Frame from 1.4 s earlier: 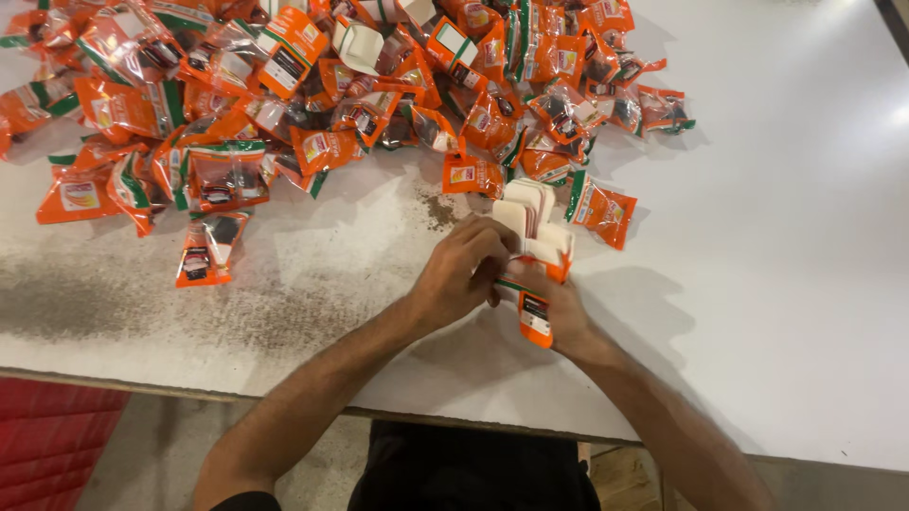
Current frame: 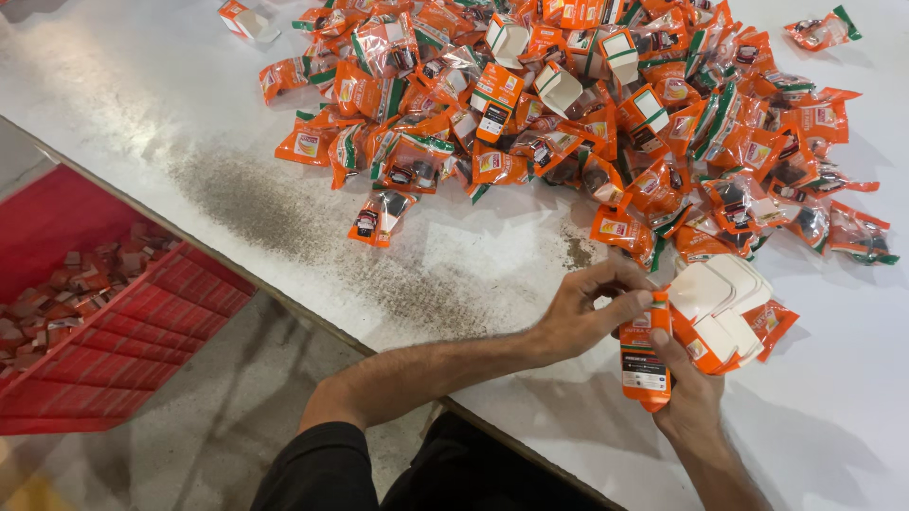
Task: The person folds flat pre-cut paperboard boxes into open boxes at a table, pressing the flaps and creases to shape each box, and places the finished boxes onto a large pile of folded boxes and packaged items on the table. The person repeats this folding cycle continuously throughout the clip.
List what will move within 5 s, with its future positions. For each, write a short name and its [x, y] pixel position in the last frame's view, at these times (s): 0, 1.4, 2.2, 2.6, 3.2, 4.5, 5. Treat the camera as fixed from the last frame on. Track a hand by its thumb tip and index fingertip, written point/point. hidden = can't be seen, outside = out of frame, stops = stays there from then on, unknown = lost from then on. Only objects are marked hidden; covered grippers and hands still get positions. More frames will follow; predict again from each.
stack of flat orange paperboard boxes: [717, 312] [716, 319] [707, 379] [737, 381] [756, 391] [720, 386] [738, 370]
small orange paperboard box: [646, 352] [588, 76] stops
small orange paperboard box: hidden [667, 381] [633, 424] [671, 442] [621, 142] [667, 119] [667, 119]
small orange paperboard box: hidden hidden hidden hidden hidden [687, 395] [682, 429]
left hand: [645, 299]/[650, 293] [648, 335]/[660, 304] [627, 382]/[639, 371] [664, 382]/[657, 380] [651, 335]/[656, 277] [658, 365]/[660, 329] [656, 358]/[655, 355]
right hand: [660, 334]/[668, 298] [687, 348]/[662, 331] [656, 397]/[658, 360] [691, 398]/[681, 366] [693, 414]/[700, 366] [641, 402]/[662, 356] [678, 393]/[680, 348]

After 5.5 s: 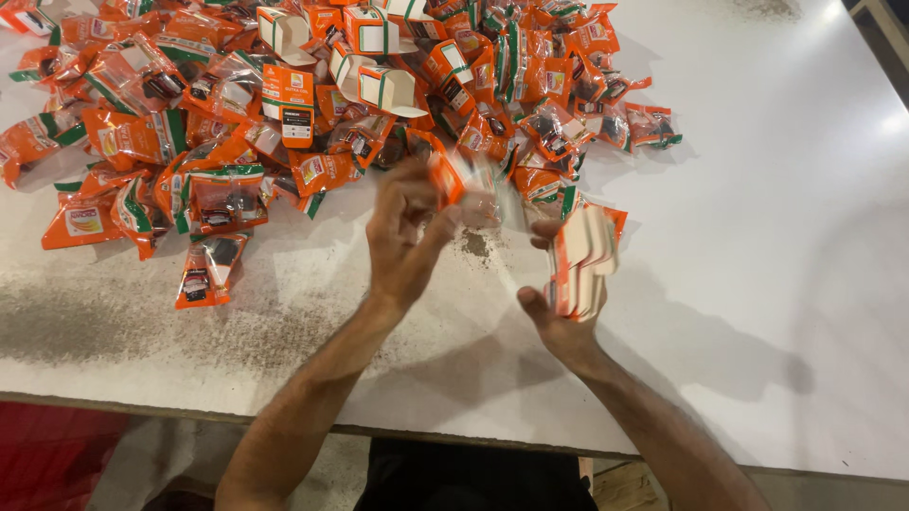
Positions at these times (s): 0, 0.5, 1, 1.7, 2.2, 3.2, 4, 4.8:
stack of flat orange paperboard boxes: [579, 264] [529, 245] [559, 238] [557, 239] [554, 275] [544, 240] [555, 241] [545, 246]
small orange paperboard box: [452, 177] [362, 87] stops
small orange paperboard box: hidden [523, 318] [513, 292] [512, 297] [512, 265] [288, 44] stops
left hand: [463, 220]/[449, 201] [495, 284]/[494, 272] [491, 263]/[487, 242] [496, 262]/[498, 246] [497, 252]/[483, 248] [491, 265]/[495, 231] [490, 255]/[493, 244] [456, 229]/[430, 176]
right hand: [519, 288]/[550, 227] [519, 279]/[497, 275] [519, 280]/[520, 246] [517, 281]/[520, 238] [498, 292]/[543, 229] [512, 281]/[510, 244] [515, 277]/[518, 241] [514, 276]/[513, 236]

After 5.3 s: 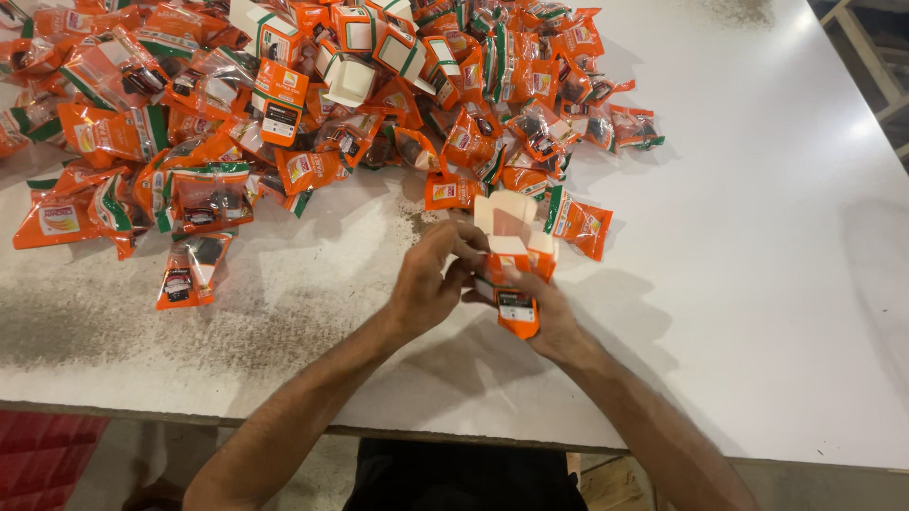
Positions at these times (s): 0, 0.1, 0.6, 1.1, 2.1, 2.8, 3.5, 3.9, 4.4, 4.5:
stack of flat orange paperboard boxes: [523, 234] [533, 228] [545, 239] [541, 243] [536, 246] [522, 243] [534, 246] [537, 243] [561, 272] [542, 252]
small orange paperboard box: [514, 294] [514, 285] [498, 282] [497, 287] [345, 18] outside hidden hidden hidden hidden
small orange paperboard box: hidden hidden hidden hidden hidden [499, 292] [496, 287] [507, 291] [422, 130] [387, 67]
left hand: [471, 263]/[471, 257] [468, 252]/[464, 252] [478, 253]/[477, 242] [470, 253]/[483, 242] [437, 216]/[410, 163] [480, 260]/[485, 230] [472, 254]/[480, 243] [477, 257]/[482, 259] [434, 212]/[405, 180] [452, 225]/[426, 172]
right hand: [514, 269]/[486, 251] [527, 270]/[492, 250] [498, 277]/[509, 235] [500, 278]/[503, 241] [499, 279]/[502, 238] [498, 276]/[489, 248] [497, 283]/[504, 237] [508, 271]/[507, 235] [498, 287]/[535, 233] [508, 275]/[521, 230]

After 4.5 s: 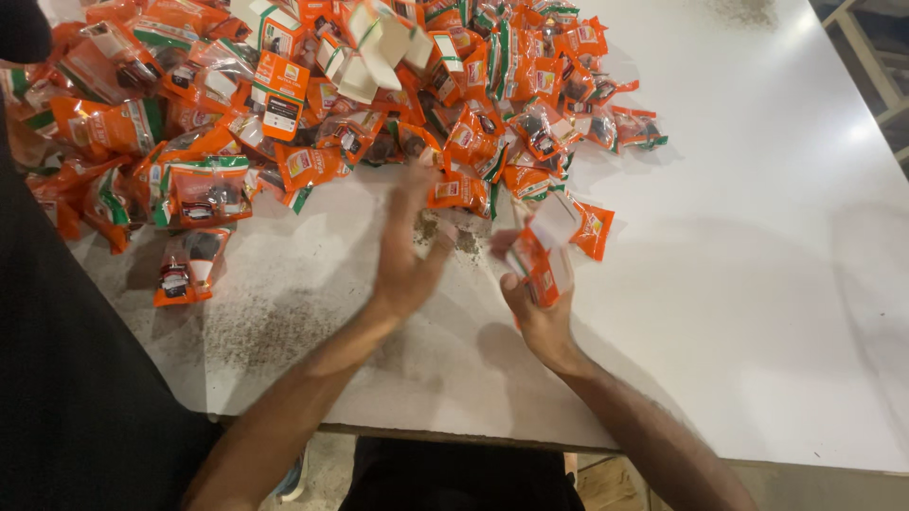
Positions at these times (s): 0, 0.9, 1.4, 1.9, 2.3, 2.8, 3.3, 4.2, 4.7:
stack of flat orange paperboard boxes: [544, 251] [537, 242] [535, 249] [542, 245] [569, 253] [519, 292] [525, 252] [532, 245] [541, 253]
small orange paperboard box: hidden [496, 282] [494, 283] [503, 291] [407, 119] [314, 48] stops
small orange paperboard box: hidden hidden hidden hidden hidden [490, 289] [502, 298] [500, 295] [514, 267]
left hand: [454, 223]/[429, 169] [474, 255]/[470, 229] [468, 251]/[477, 230] [483, 263]/[487, 259] [429, 216]/[396, 168] [479, 285]/[485, 251] [489, 269]/[495, 232] [485, 259]/[488, 247] [503, 269]/[490, 264]
right hand: [510, 274]/[524, 229] [499, 281]/[508, 238] [492, 286]/[505, 240] [513, 269]/[509, 240] [500, 274]/[538, 224] [496, 287]/[470, 270] [500, 279]/[491, 251] [504, 272]/[500, 245] [492, 284]/[520, 235]

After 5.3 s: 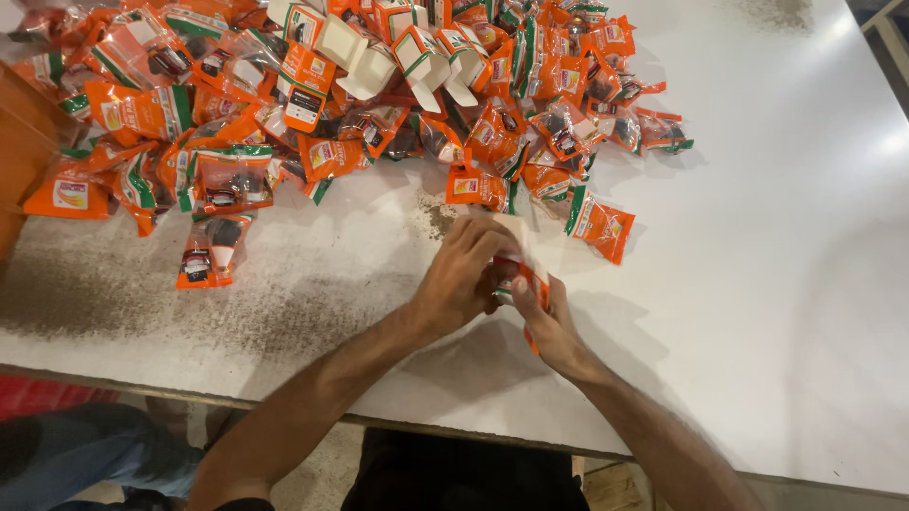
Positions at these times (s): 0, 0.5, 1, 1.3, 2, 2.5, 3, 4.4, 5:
small orange paperboard box: [520, 287] [517, 289] [512, 274] [516, 287] [516, 268] [523, 275] [525, 276] [516, 269] [509, 263]
orange and green plastic packet: [479, 190] [479, 190] [479, 190] [479, 190] [479, 190] [479, 190] [484, 197] [523, 260] [511, 256]
left hand: [505, 275]/[513, 251] [506, 263]/[506, 225] [497, 257]/[491, 226] [507, 262]/[509, 249] [517, 271]/[501, 256] [501, 237]/[491, 243] [479, 210]/[492, 181] [528, 293]/[526, 265] [507, 262]/[501, 228]
right hand: [519, 286]/[498, 279] [520, 276]/[511, 239] [497, 296]/[520, 240] [526, 271]/[525, 235] [501, 284]/[546, 226] [511, 307]/[532, 252] [521, 301]/[530, 260] [526, 301]/[523, 257] [508, 299]/[521, 251]

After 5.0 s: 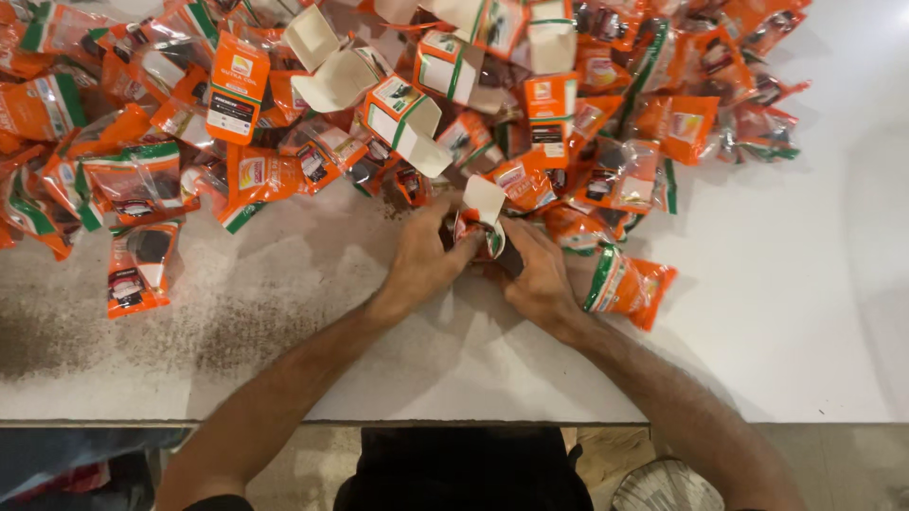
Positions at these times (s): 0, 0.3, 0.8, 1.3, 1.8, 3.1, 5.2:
small orange paperboard box: [480, 231] [473, 224] [475, 233] [483, 240] [480, 240] [481, 254] [787, 248]
orange and green plastic packet: [629, 287] [629, 287] [629, 287] [629, 287] [629, 287] [629, 287] [527, 175]
left hand: [477, 232]/[466, 193] [477, 236]/[468, 216] [477, 230]/[486, 209] [482, 256]/[479, 241] [481, 263]/[475, 249] [462, 273]/[472, 271] unknown
right hand: [484, 268]/[492, 215] [487, 273]/[485, 220] [481, 264]/[499, 221] [487, 271]/[511, 225] [480, 269]/[509, 223] [476, 280]/[496, 204] [515, 212]/[532, 118]

